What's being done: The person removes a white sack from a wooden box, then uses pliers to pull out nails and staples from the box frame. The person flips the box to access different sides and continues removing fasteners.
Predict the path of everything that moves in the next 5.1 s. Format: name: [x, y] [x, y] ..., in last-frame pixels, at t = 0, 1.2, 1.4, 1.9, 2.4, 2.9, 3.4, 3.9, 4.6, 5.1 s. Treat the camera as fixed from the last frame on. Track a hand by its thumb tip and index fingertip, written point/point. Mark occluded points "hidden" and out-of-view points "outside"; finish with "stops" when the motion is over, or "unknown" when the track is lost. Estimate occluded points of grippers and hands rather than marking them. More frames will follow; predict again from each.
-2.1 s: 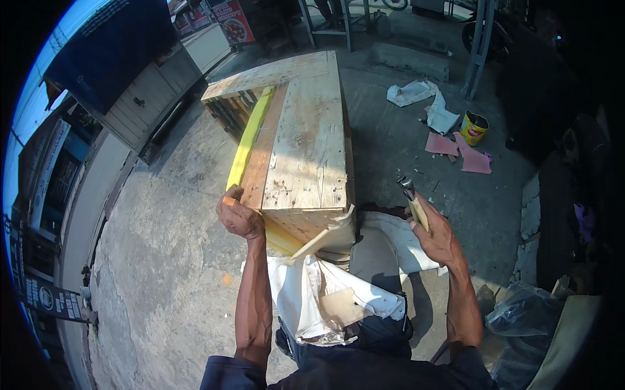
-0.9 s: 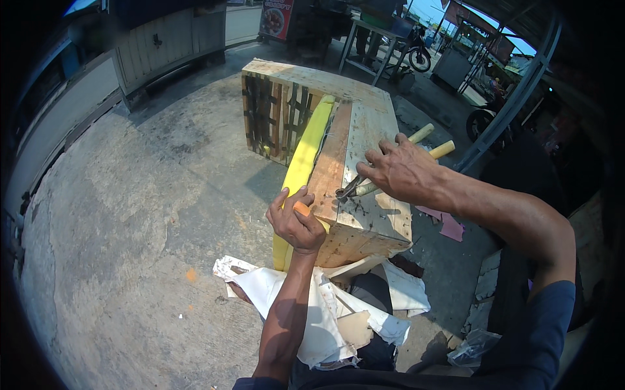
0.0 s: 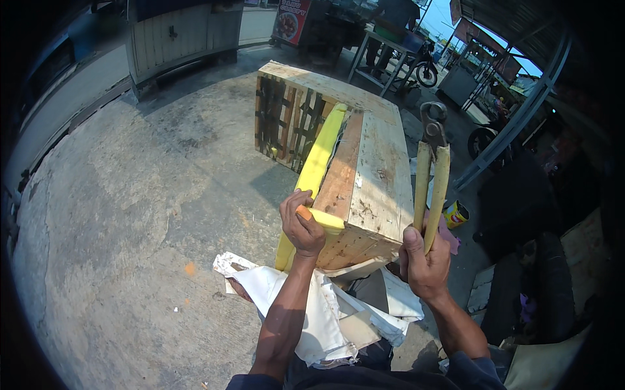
wooden seat frame with yellow foam: [342, 166] [346, 175] [350, 173] [347, 148] [362, 144] [361, 117] [370, 83] [370, 89] [365, 92] [374, 90]
pliers with pale yellow handles: [432, 171] [387, 363] [393, 365] stops
white sack cover: [312, 317] [312, 317] [312, 317] [302, 284] [309, 288] [328, 262] [357, 194] [332, 214] [434, 211] [451, 178]
left hand: [304, 205]/[309, 199] [365, 202]/[364, 190] [392, 133]/[382, 129] [417, 51]/[393, 56] [413, 38]/[394, 38] [419, 20]/[407, 17] [387, 79]/[379, 63] [389, 74]/[382, 61] [388, 69]/[380, 55] [389, 85]/[382, 69]
right hand: [405, 229]/[398, 246] [377, 365]/[381, 369] [420, 298]/[423, 293] [352, 259]/[347, 262] [371, 342]/[374, 336] [359, 212]/[368, 205] [388, 149]/[386, 166] [360, 180]/[364, 181] [511, 149]/[509, 156] [412, 238]/[409, 238]

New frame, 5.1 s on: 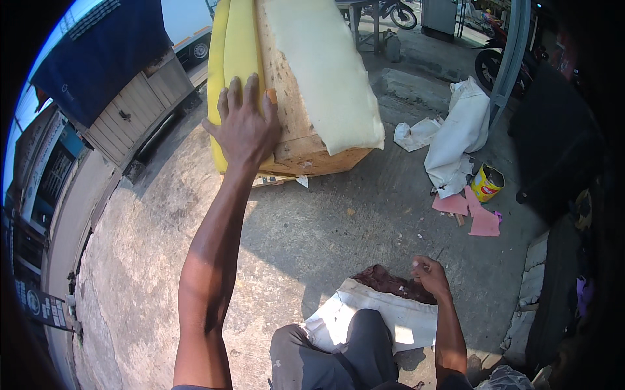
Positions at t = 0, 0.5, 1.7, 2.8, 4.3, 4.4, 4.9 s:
wooden seat frame with yellow foam: [288, 93] [301, 121] [307, 167] stops
pliers with pale yellow handles: outside outside outside outside [341, 244] [340, 237] [355, 235]
left hand: [265, 97]/[249, 77] [202, 186]/[196, 172] [245, 276]/[262, 235] [268, 364]/[274, 360] [300, 223]/[302, 213] [297, 224]/[300, 213] [301, 228]/[305, 216]
right hand: [416, 260]/[416, 256] [393, 171]/[372, 168] [395, 348]/[389, 327] outside [343, 251]/[327, 238] [340, 234]/[319, 218] [354, 185]/[327, 190]

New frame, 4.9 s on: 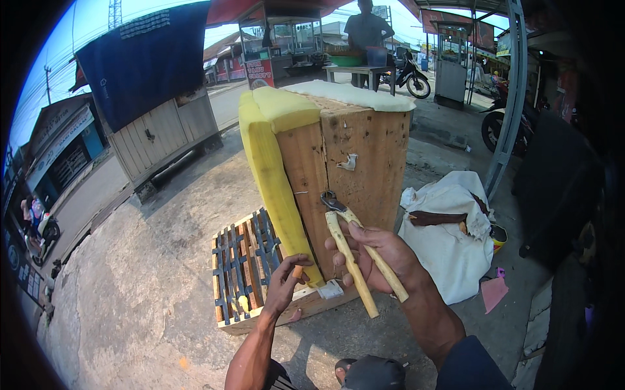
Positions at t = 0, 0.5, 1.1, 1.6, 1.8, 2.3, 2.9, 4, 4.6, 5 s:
pliers with pale yellow handles: [356, 249] [344, 285] [342, 234] [349, 321] [350, 308] [343, 308] [347, 293] [345, 309] [340, 314] [337, 309]
small white fabric scrap: [330, 290] [330, 290] [330, 290] [330, 290] [330, 290] [326, 291] [323, 299] [331, 297] [341, 308] [349, 311]
left hand: [301, 267]/[306, 257] [287, 272]/[288, 263] [266, 274]/[268, 271] [277, 300]/[276, 298] [319, 311]/[313, 298] [326, 299]/[327, 305] [297, 284]/[295, 279] [309, 231]/[298, 206] [309, 232]/[303, 211] [309, 228]/[310, 207]
right hand: [358, 219]/[332, 223] [344, 280]/[341, 269] [341, 241]/[348, 232] [346, 322]/[350, 311] [341, 310]/[348, 290] [332, 303]/[332, 301] [346, 301]/[350, 295] [338, 309]/[341, 304] [333, 313]/[336, 314] [345, 319]/[346, 308]

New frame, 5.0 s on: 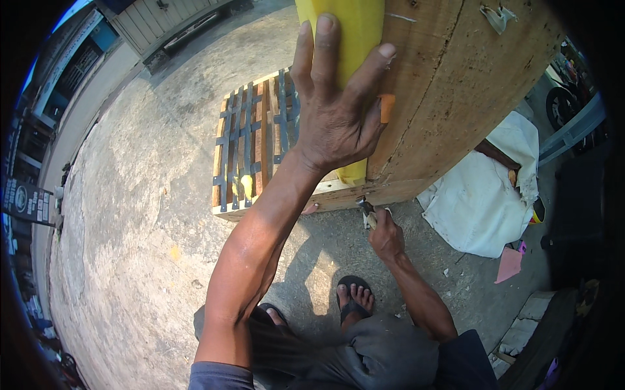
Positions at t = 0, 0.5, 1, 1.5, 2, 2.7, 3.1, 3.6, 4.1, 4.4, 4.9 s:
pliers with pale yellow handles: [371, 218] [321, 239] [321, 241] [365, 229] [343, 237] [346, 237] [357, 216] [331, 245] [325, 241] [342, 232] [307, 239]
left hand: [380, 93]/[401, 56] [387, 105]/[402, 57] [377, 95]/[391, 54] [374, 92]/[388, 52] [373, 93]/[388, 54] [334, 107]/[328, 54] [192, 228]/[192, 233] [218, 240]/[219, 246] [235, 245]/[235, 249] [235, 241]/[235, 245] [244, 243]/[242, 247]
right hand: [371, 227]/[376, 214] [310, 227]/[311, 230] [310, 228]/[313, 232] [353, 229]/[357, 223] [334, 222]/[335, 225] [335, 224]/[336, 226] [354, 224]/[358, 215] [320, 236]/[321, 234] [309, 226]/[313, 233] [337, 238]/[340, 230] [296, 226]/[301, 227]

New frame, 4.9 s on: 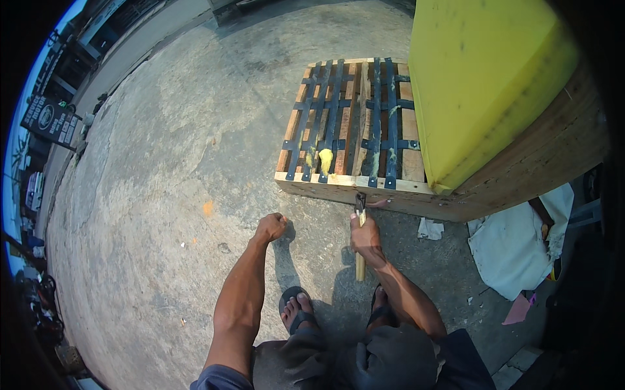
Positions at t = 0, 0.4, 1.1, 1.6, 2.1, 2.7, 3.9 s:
pliers with pale yellow handles: [361, 232] [351, 239] [365, 216] [294, 224] [279, 223] [303, 228] [316, 232]
left hand: [287, 219]/[283, 222] [286, 220]/[281, 222] [279, 217]/[277, 219] [270, 217]/[269, 216] [247, 233]/[247, 233] [254, 227]/[254, 226] [254, 226]/[254, 226]
right hand: [355, 216]/[358, 219] [343, 226]/[344, 224] [364, 221]/[369, 216] [289, 207]/[284, 210] [283, 203]/[277, 202] [302, 210]/[301, 216] [310, 215]/[309, 221]

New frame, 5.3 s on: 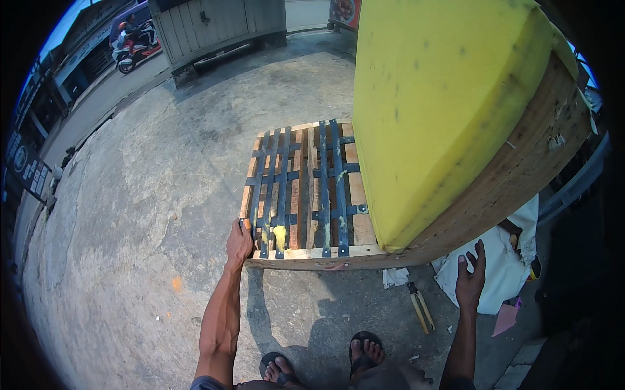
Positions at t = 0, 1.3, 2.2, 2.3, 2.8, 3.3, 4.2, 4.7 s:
wooden seat frame with yellow foam: [410, 166] [419, 185] [337, 202] [335, 188] [292, 164] [287, 160] [280, 208] [272, 199]
white sack cover with brown trim: [493, 261] [493, 261] [493, 261] [493, 261] [489, 253] [491, 217] [464, 246] [464, 246]
hammer with wooden handle: hidden hidden hidden hidden hidden [503, 267] [475, 321] [408, 307]
left hand: [244, 220]/[238, 220] [305, 226]/[295, 220] [238, 326]/[228, 316] [236, 323]/[223, 313] [285, 298]/[273, 295] [278, 283]/[264, 288] [258, 313]/[251, 303] [273, 267]/[268, 249]
right hand: [461, 259]/[479, 243] [394, 295]/[405, 286] [350, 320]/[378, 286] [339, 306]/[364, 271] [484, 284]/[500, 297] [464, 196]/[462, 196] [462, 325]/[464, 324] [415, 330]/[416, 323]

